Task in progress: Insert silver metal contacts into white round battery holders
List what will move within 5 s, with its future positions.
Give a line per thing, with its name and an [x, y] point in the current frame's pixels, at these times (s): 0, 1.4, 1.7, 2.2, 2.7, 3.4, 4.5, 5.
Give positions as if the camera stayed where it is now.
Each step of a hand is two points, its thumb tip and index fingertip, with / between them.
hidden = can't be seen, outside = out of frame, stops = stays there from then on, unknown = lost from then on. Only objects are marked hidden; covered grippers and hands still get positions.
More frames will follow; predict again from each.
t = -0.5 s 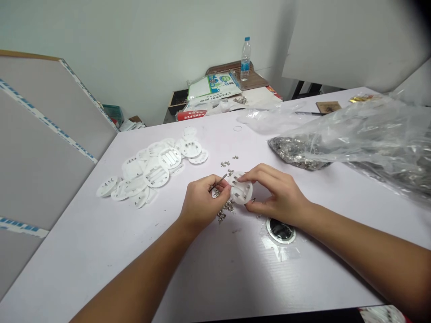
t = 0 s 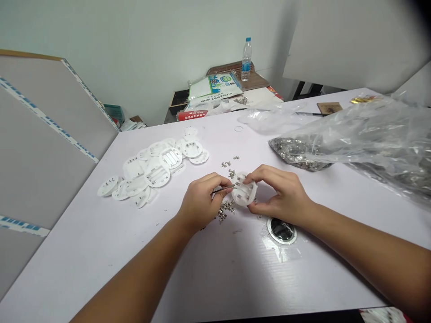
white round battery holder: [244, 189] [248, 197] [248, 196] [246, 200] [247, 201] [252, 194] [255, 204] [255, 205]
thin dark metal tool: [222, 189] [209, 178] [209, 178] [210, 181] [211, 180] [224, 176] hidden hidden
left hand: [228, 188]/[231, 191] [233, 197]/[227, 193] [232, 194]/[227, 193] [234, 201]/[226, 197] [235, 203]/[227, 199] [225, 180]/[226, 175] [223, 204]/[242, 208] [222, 208]/[242, 210]
right hand: [253, 199]/[247, 186] [258, 208]/[252, 188] [258, 206]/[252, 187] [257, 209]/[250, 192] [256, 210]/[251, 195] [261, 203]/[242, 183] [261, 212]/[252, 201] [261, 215]/[255, 204]

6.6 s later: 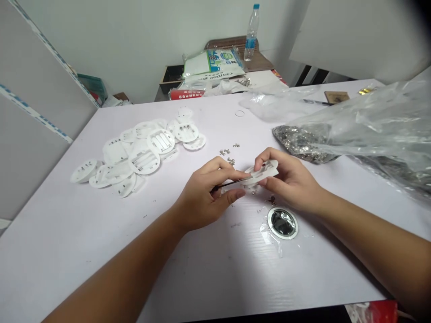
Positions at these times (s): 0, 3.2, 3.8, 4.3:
thin dark metal tool: [220, 187] [194, 145] [199, 151] [201, 155]
left hand: [242, 191]/[248, 176] [186, 150]/[192, 143] [197, 156]/[197, 156] [193, 157]/[196, 142]

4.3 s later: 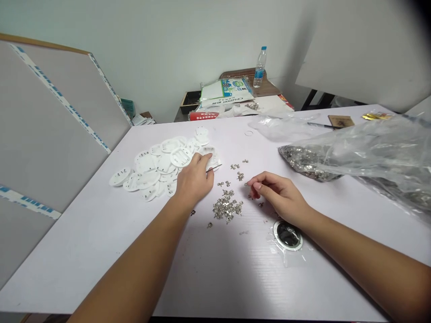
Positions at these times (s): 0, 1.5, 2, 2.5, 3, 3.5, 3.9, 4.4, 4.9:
white round battery holder: [207, 157] [261, 183] [253, 181] [251, 182] [248, 185] [249, 186] [247, 189] [255, 198] [254, 199]
thin dark metal tool: [215, 168] [226, 181] [224, 175] [213, 173] [217, 175] [216, 176] [216, 175] [230, 177] [243, 192]
left hand: [208, 169]/[211, 157] [229, 183]/[227, 183] [234, 177]/[232, 176] [238, 179]/[236, 179] [239, 180]/[234, 181] [239, 181]/[235, 178] [241, 183]/[234, 182] [234, 181]/[231, 181] [231, 196]/[243, 191]
right hand: [254, 184]/[250, 186] [257, 178]/[254, 172] [252, 186]/[249, 165] [252, 191]/[246, 169] [251, 194]/[243, 171] [252, 194]/[244, 170] [247, 204]/[245, 166] [253, 212]/[243, 176] [251, 215]/[242, 182]

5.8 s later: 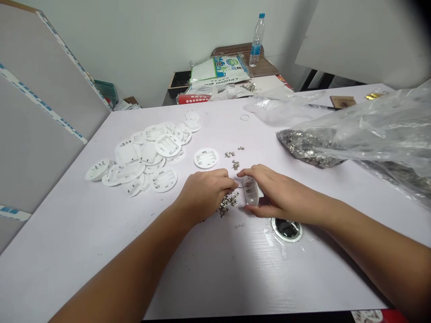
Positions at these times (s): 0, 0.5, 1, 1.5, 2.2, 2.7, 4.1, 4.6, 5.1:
white round battery holder: [251, 191] [251, 191] [251, 190] [251, 191] [264, 175] [264, 171] [259, 183] stops
thin dark metal tool: [238, 188] [238, 187] [238, 191] [239, 192] [226, 183] [232, 192] [225, 179] [222, 173] [224, 176]
left hand: [224, 187]/[233, 192] [227, 187]/[231, 195] [231, 190]/[235, 196] [229, 190]/[234, 198] [231, 186]/[237, 184] [232, 196]/[232, 199] [237, 181]/[244, 176] [235, 175]/[234, 175] [243, 183]/[239, 183]
right hand: [248, 210]/[239, 180] [248, 208]/[242, 183] [248, 208]/[242, 182] [248, 209]/[242, 184] [254, 188]/[257, 160] [253, 183]/[257, 159] [249, 199]/[250, 166] [250, 198]/[250, 167] [249, 201]/[248, 170]

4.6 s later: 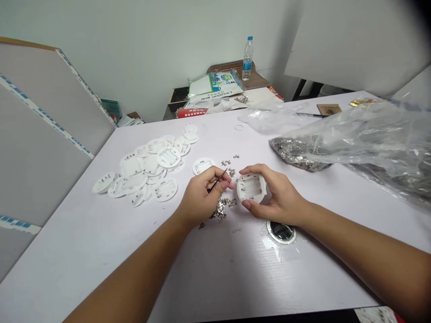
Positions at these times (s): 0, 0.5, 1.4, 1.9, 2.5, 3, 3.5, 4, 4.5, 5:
white round battery holder: [251, 188] [249, 191] [248, 195] [248, 195] [248, 196] [248, 196] [247, 197] [250, 202] [256, 207] [257, 210]
thin dark metal tool: [218, 180] [220, 184] [223, 185] [223, 185] [223, 185] [224, 186] [226, 188] [220, 183] [219, 186] [220, 187]
left hand: [229, 182]/[229, 182] [237, 189]/[234, 190] [240, 193]/[234, 191] [238, 194]/[236, 195] [241, 194]/[234, 195] [238, 194]/[233, 200] [235, 197]/[231, 201] [240, 207]/[232, 198] [241, 212]/[230, 211] [245, 216]/[227, 213]
right hand: [244, 203]/[242, 174] [244, 206]/[240, 177] [241, 207]/[238, 184] [241, 206]/[238, 183] [239, 209]/[238, 185] [239, 207]/[238, 182] [238, 214]/[239, 188] [239, 224]/[243, 194] [242, 237]/[250, 199] [241, 244]/[250, 205]

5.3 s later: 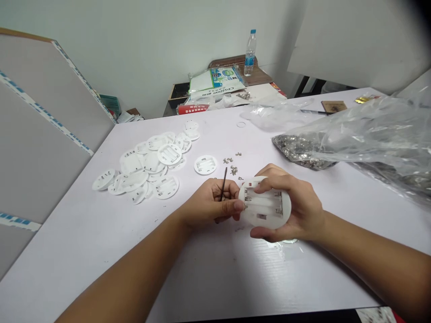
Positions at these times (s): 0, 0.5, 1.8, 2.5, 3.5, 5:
white round battery holder: [265, 203] [262, 204] [256, 201] [251, 202] [251, 201] [250, 198]
thin dark metal tool: [223, 184] [222, 185] [227, 188] [236, 202] [237, 202] hidden
left hand: [246, 205]/[234, 206] [245, 208]/[236, 205] [245, 203]/[236, 201] [224, 199]/[237, 205] [222, 199]/[237, 205] [221, 203]/[234, 207]
right hand: [248, 234]/[258, 195] [245, 232]/[255, 195] [244, 221]/[246, 192] [246, 215]/[247, 199] stops

